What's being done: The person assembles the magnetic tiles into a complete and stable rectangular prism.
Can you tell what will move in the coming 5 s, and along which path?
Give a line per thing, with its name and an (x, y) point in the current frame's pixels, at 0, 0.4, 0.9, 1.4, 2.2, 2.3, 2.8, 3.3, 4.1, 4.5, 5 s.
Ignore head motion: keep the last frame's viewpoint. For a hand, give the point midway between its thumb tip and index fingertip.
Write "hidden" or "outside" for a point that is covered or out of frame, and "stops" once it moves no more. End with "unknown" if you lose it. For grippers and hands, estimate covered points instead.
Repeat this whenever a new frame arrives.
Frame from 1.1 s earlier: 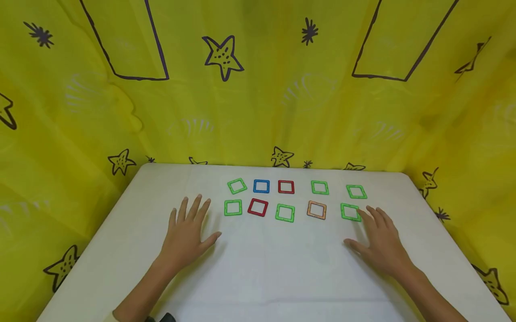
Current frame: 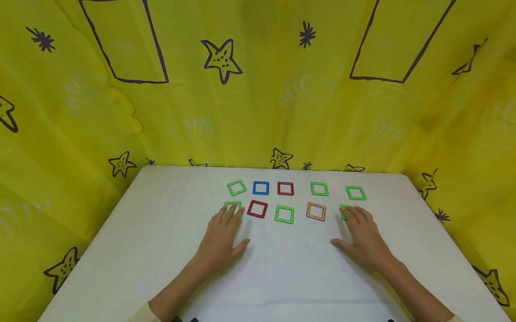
orange square magnetic tile: (316, 212) (316, 212) (316, 212) (316, 212) (316, 212) (316, 211) (315, 214) (308, 215) (302, 216) stops
left hand: (249, 225) (262, 223) (273, 221) (281, 217) (285, 214) (286, 213) (287, 213) (286, 214) (285, 215) (283, 212) (267, 210)
right hand: (340, 225) (338, 224) (331, 223) (325, 220) (322, 217) (320, 216) (317, 217) (311, 217) (304, 217) stops

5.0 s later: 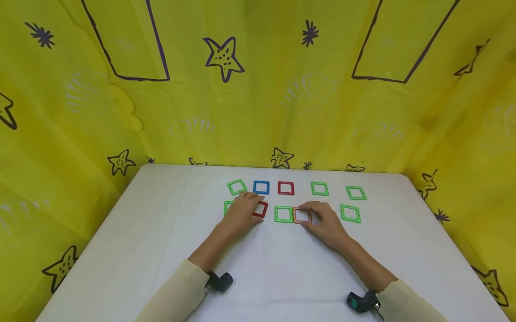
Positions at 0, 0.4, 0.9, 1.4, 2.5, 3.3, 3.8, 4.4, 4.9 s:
right hand: (304, 216) (304, 216) (303, 217) (303, 217) (303, 217) (302, 218) (302, 218) (304, 217) (313, 210)

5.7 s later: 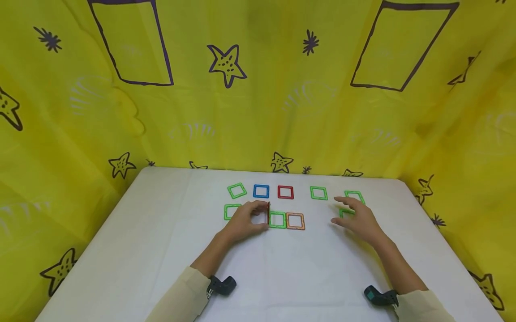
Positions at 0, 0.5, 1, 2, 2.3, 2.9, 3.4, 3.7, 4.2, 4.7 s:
green square magnetic tile: (347, 216) (347, 216) (349, 217) (349, 219) (348, 218) (346, 216) (341, 216) (338, 216) (331, 217) (325, 217)
right hand: (338, 209) (346, 212) (350, 215) (352, 219) (354, 219) (356, 215) (352, 215) (349, 216) (341, 216) (336, 216)

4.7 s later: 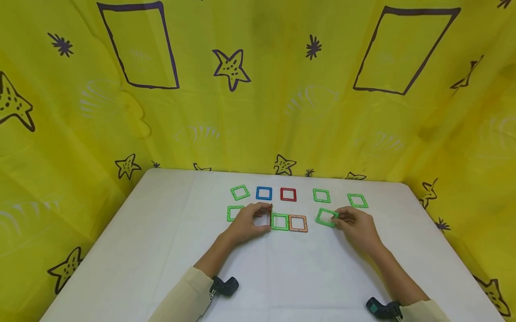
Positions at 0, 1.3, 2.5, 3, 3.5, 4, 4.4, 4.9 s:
green square magnetic tile: (327, 218) (312, 220) (299, 223) (293, 223) (289, 223) (286, 224) (283, 223) (281, 223)
right hand: (339, 218) (322, 220) (309, 223) (302, 223) (298, 222) (295, 223) stops

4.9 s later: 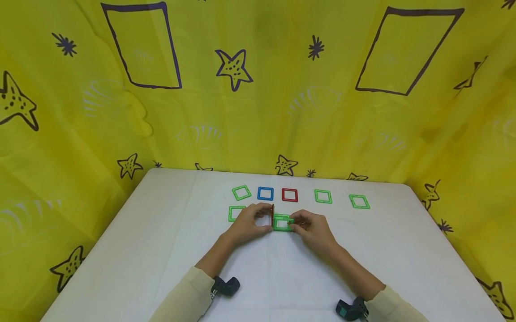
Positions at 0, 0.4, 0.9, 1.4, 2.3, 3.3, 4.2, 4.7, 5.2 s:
right hand: (293, 224) (293, 225) (292, 227) (290, 227) (290, 229) (291, 228) (292, 227) (293, 227) (304, 222)

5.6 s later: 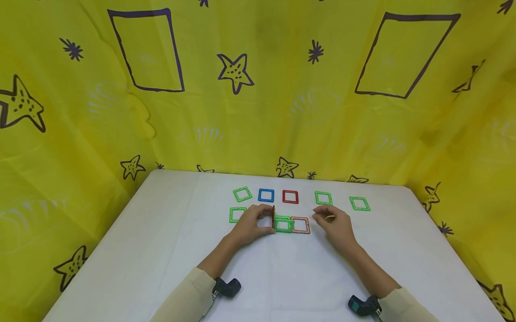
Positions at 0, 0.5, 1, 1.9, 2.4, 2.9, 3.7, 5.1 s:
green square magnetic tile: (360, 204) (360, 204) (360, 204) (360, 204) (361, 204) (360, 205) (357, 203) (348, 205)
right hand: (318, 214) (327, 210) (338, 206) (357, 198) (365, 200) (368, 204) (363, 203) (360, 205)

